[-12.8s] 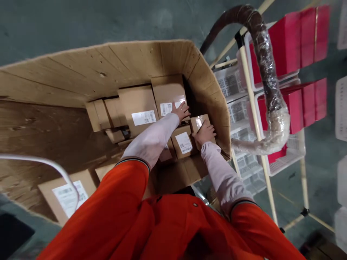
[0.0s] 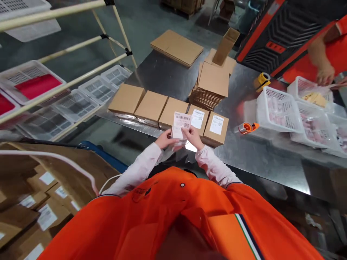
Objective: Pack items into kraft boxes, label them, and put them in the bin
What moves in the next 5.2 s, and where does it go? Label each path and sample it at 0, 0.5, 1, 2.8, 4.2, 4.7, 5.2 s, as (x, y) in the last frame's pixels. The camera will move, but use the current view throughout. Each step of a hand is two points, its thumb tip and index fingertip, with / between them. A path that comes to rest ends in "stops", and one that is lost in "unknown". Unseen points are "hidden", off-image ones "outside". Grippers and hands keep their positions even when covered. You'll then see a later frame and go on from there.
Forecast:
white label backing strip: (179, 136) (173, 133) hidden hidden hidden (128, 143) (121, 106)
white shipping label: (181, 126) (173, 126) (179, 114) (169, 107) stops
white shipping label: hidden hidden hidden hidden (128, 108) (130, 105) (99, 87)
left hand: (178, 139)/(176, 134) (175, 126)/(172, 128) unknown
right hand: (180, 131)/(178, 131) (174, 119)/(174, 119) (177, 104)/(183, 98) (159, 99)/(167, 91) (135, 101)/(136, 101) (129, 104)/(133, 94) (127, 143)/(130, 137)

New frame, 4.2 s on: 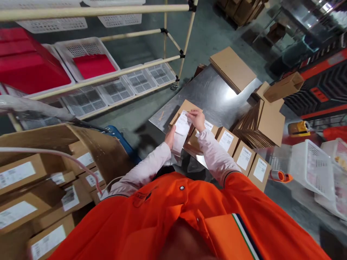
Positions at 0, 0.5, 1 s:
white label backing strip: hidden (170, 154) (205, 142)
white shipping label: (183, 123) (183, 119) (194, 119)
right hand: (186, 114)/(186, 114) (178, 114)/(183, 104) (187, 168)/(180, 155)

